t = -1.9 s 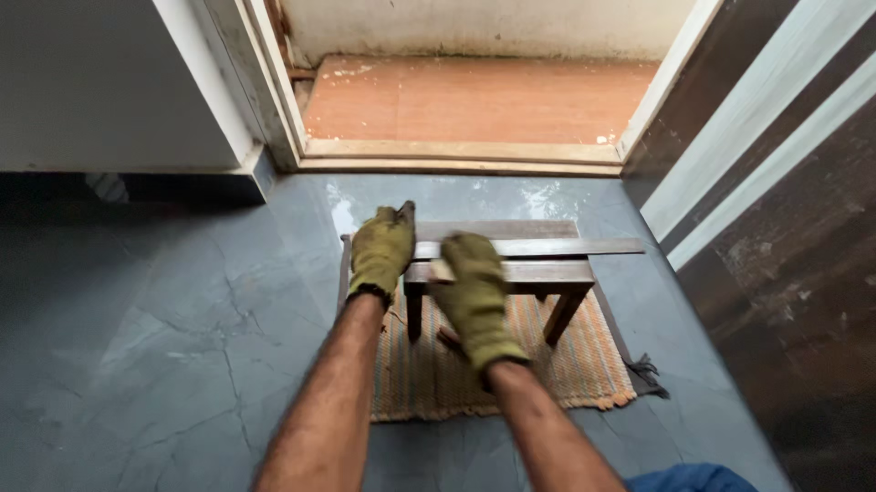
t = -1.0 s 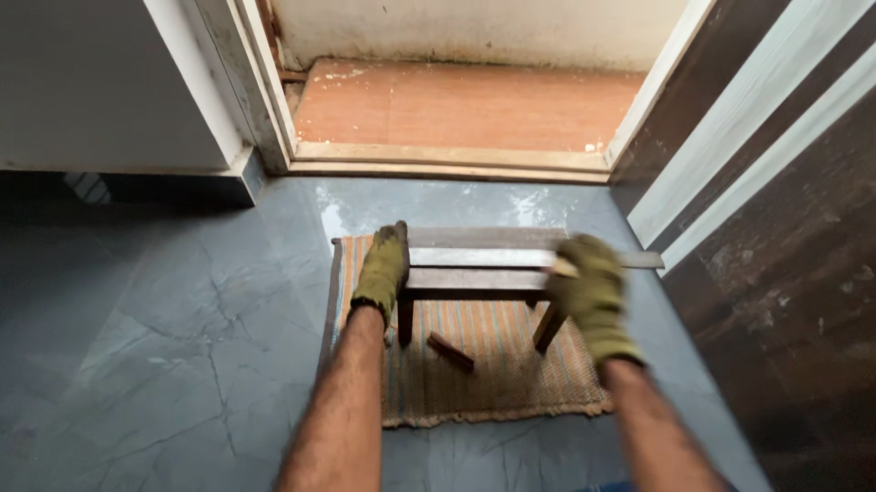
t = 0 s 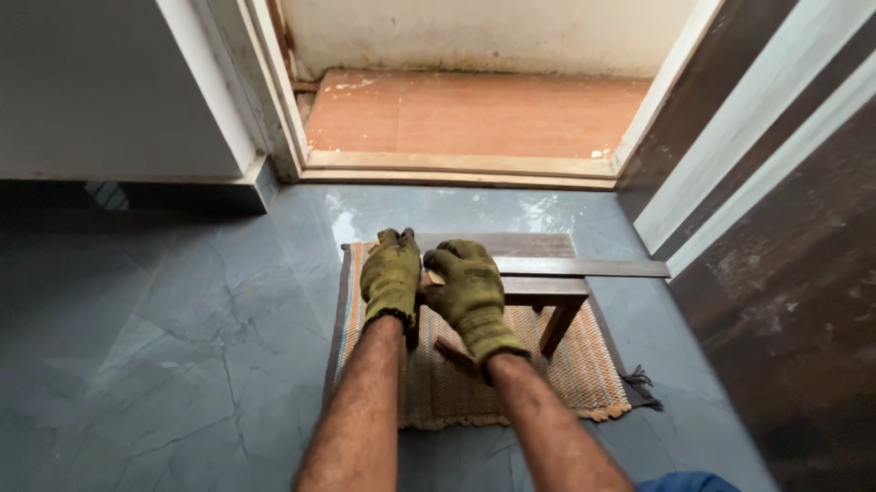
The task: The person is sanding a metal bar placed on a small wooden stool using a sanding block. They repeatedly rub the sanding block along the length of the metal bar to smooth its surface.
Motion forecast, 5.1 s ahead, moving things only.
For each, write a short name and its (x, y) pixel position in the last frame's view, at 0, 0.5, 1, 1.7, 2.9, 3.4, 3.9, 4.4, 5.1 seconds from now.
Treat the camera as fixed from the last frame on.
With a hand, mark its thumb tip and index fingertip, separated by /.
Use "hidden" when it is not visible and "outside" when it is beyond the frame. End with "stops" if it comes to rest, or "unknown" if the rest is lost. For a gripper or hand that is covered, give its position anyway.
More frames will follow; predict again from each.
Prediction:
round yellowish sanding disc: (439, 276) (513, 274) (594, 276) (518, 278) (546, 269) (526, 273) (467, 276) (466, 280) (445, 278)
left hand: (408, 234)/(394, 242) (405, 225)/(387, 219) (391, 249)/(390, 241) (398, 253)/(397, 240) (393, 241)/(396, 243) (388, 245)/(392, 258) (417, 249)/(401, 235) (456, 255)/(435, 259) (420, 266)/(407, 260)
right hand: (427, 281)/(430, 261) (496, 277)/(502, 258) (574, 272)/(586, 254) (502, 279)/(505, 273) (536, 266)/(536, 263) (516, 268)/(515, 265) (468, 273)/(466, 274) (463, 279)/(467, 265) (435, 283)/(443, 262)

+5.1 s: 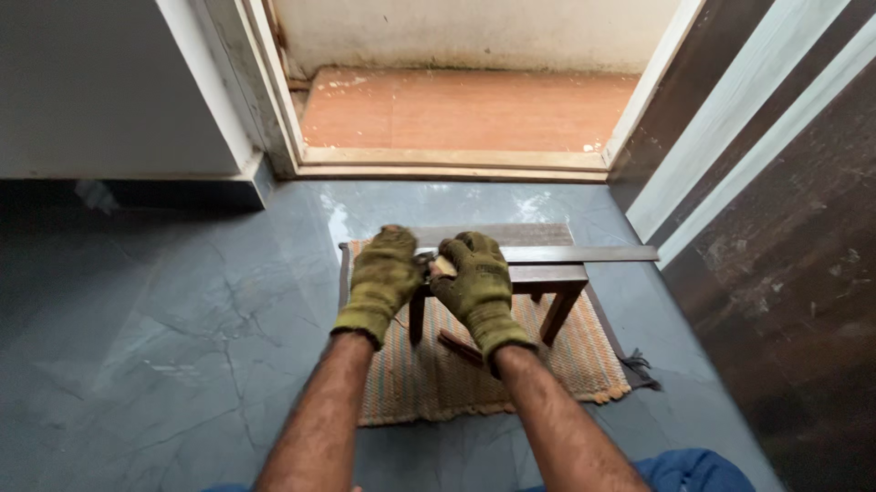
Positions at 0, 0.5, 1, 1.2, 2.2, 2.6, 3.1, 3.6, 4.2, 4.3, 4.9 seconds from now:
long flat metal bar: (519, 254) (502, 258) (486, 255) (478, 255) (475, 254) (469, 251) (472, 253) (482, 252) (495, 259) (497, 261) (478, 254)
round yellowish sanding disc: (445, 268) (504, 272) (563, 263) (449, 270) (581, 268) (418, 274) (590, 346) (561, 346) (517, 346) stops
left hand: (420, 257)/(407, 251) (482, 265)/(458, 232) (441, 251)/(416, 242) (430, 260)/(405, 246) (388, 252)/(365, 250) (378, 248)/(341, 245) (368, 242)/(353, 247) (314, 245)/(356, 242) (370, 266)/(371, 257) (368, 262)/(366, 256) (411, 231)/(384, 224)
right hand: (435, 273)/(443, 252) (494, 272)/(505, 251) (544, 269)/(552, 243) (449, 281)/(450, 254) (561, 266)/(569, 246) (413, 276)/(419, 253) (581, 336)/(588, 335) (454, 303)/(454, 293) (326, 221)/(328, 194) (342, 231)/(346, 201) (532, 316)/(538, 301)

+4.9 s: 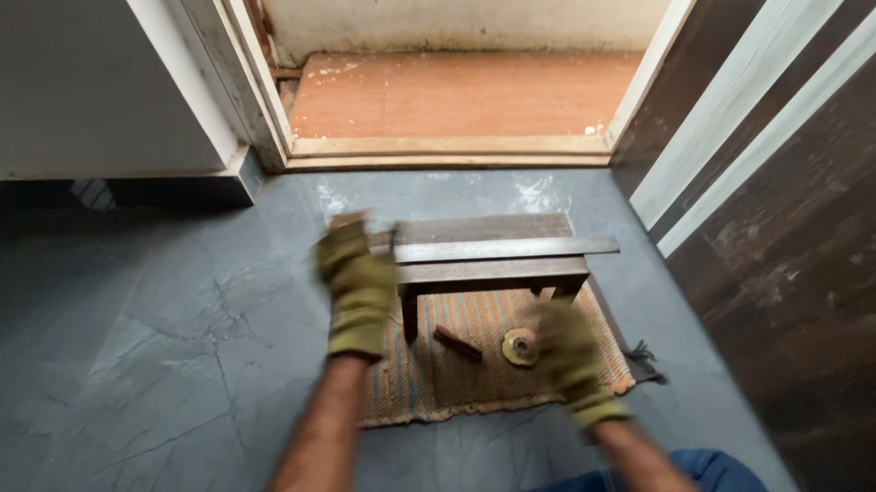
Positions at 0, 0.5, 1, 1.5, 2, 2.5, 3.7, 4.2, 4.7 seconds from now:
long flat metal bar: (478, 250) (434, 246) (394, 249) (388, 248) (395, 237) stops
small reddish-brown sanding block: (458, 343) (490, 340) (519, 222) (526, 216) (527, 209) (509, 226) (503, 223) (523, 230) (517, 232)
left hand: (406, 228)/(378, 222) (434, 248)/(422, 239) (434, 219)/(388, 202) (449, 216)/(405, 211) (479, 244)/(463, 230) (483, 241)/(468, 224) (457, 242)/(446, 227) stops
right hand: (535, 313)/(540, 296) (501, 378)/(483, 352) (517, 253)/(512, 219) (521, 234)/(509, 221) (534, 222)/(523, 202) (510, 225)/(507, 223) (506, 236)/(497, 225) (509, 243)/(498, 227) (515, 245)/(502, 221)

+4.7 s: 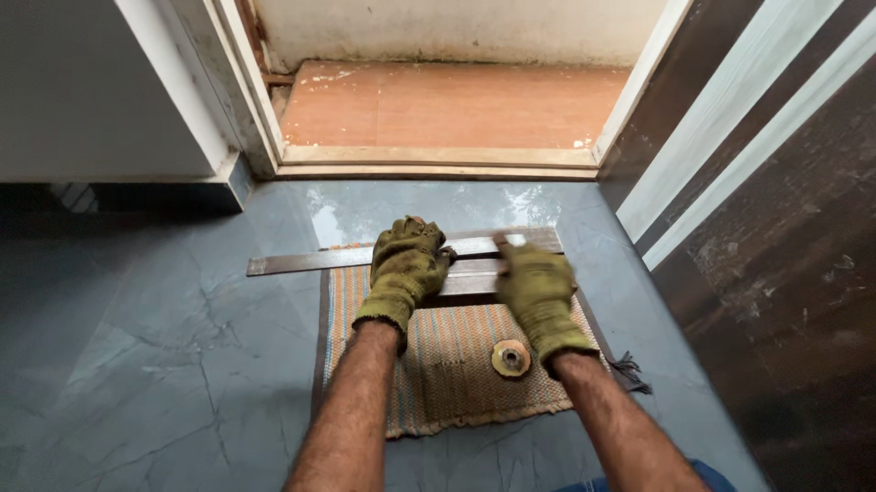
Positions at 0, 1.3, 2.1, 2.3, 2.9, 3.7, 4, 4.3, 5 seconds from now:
small reddish-brown sanding block: (506, 245) (510, 240) (523, 236) (519, 235) hidden hidden hidden hidden hidden
left hand: (448, 254)/(436, 239) (448, 251)/(439, 234) (498, 255)/(477, 235) (496, 254)/(477, 235) (495, 256)/(475, 236) (489, 257)/(476, 238) (480, 259)/(477, 244) (401, 228)/(371, 228) (412, 225)/(388, 212)
right hand: (504, 257)/(492, 233) (525, 261)/(511, 236) (525, 255)/(522, 231) (522, 259)/(518, 240) (513, 248)/(515, 226) (513, 254)/(518, 235) (507, 260)/(510, 233) (513, 264)/(507, 231) (514, 252)/(503, 232)

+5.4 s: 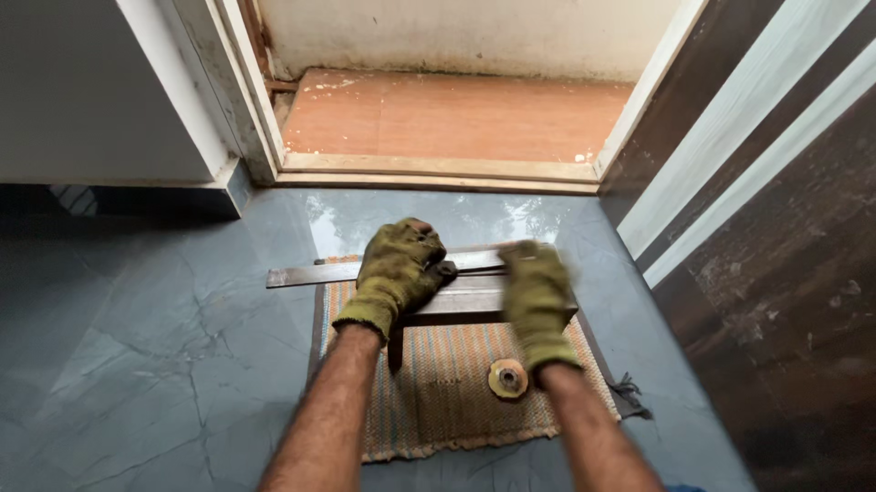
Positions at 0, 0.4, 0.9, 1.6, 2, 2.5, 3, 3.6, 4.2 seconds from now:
long flat metal bar: (407, 267) (409, 263) (420, 250) (443, 257) (450, 260) (455, 256) (463, 264) (471, 269) (471, 270)
small reddish-brown sanding block: (512, 254) (501, 261) (524, 257) (510, 258) (544, 261) (529, 258) (502, 261) (426, 269) (466, 269)
left hand: (449, 267)/(434, 253) (458, 263)/(444, 252) (431, 262)/(412, 243) (445, 262)/(438, 255) (441, 269)/(401, 253) (360, 249)/(322, 241) (363, 240)/(340, 258) (384, 244)/(367, 271) (380, 240)/(365, 269)
right hand: (499, 261)/(505, 255) (490, 263)/(498, 250) (530, 266)/(522, 253) (507, 260)/(503, 250) (547, 263)/(544, 258) (533, 267)/(529, 254) (495, 285)/(503, 249) (416, 300)/(429, 258) (449, 308)/(468, 259)

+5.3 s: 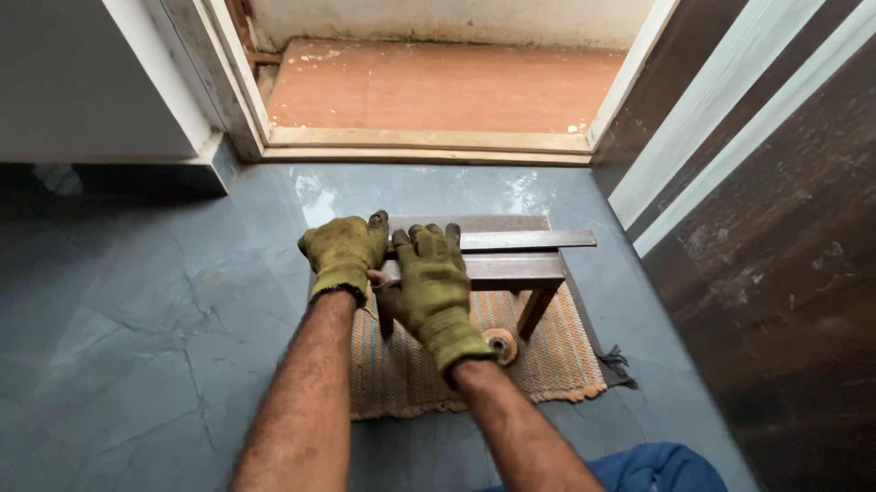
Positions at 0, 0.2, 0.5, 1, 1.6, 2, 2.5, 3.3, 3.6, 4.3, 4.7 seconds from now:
small reddish-brown sanding block: (400, 247) hidden hidden hidden hidden hidden hidden (556, 237) (402, 241) hidden hidden
right hand: (389, 275)/(411, 244) (495, 261)/(500, 238) (441, 261)/(459, 244) (507, 256)/(520, 238) (506, 256)/(515, 238) (527, 258)/(536, 234) (457, 269)/(471, 232) (531, 259)/(555, 232) (376, 269)/(402, 222) (376, 265)/(403, 227) (480, 259)/(507, 222)

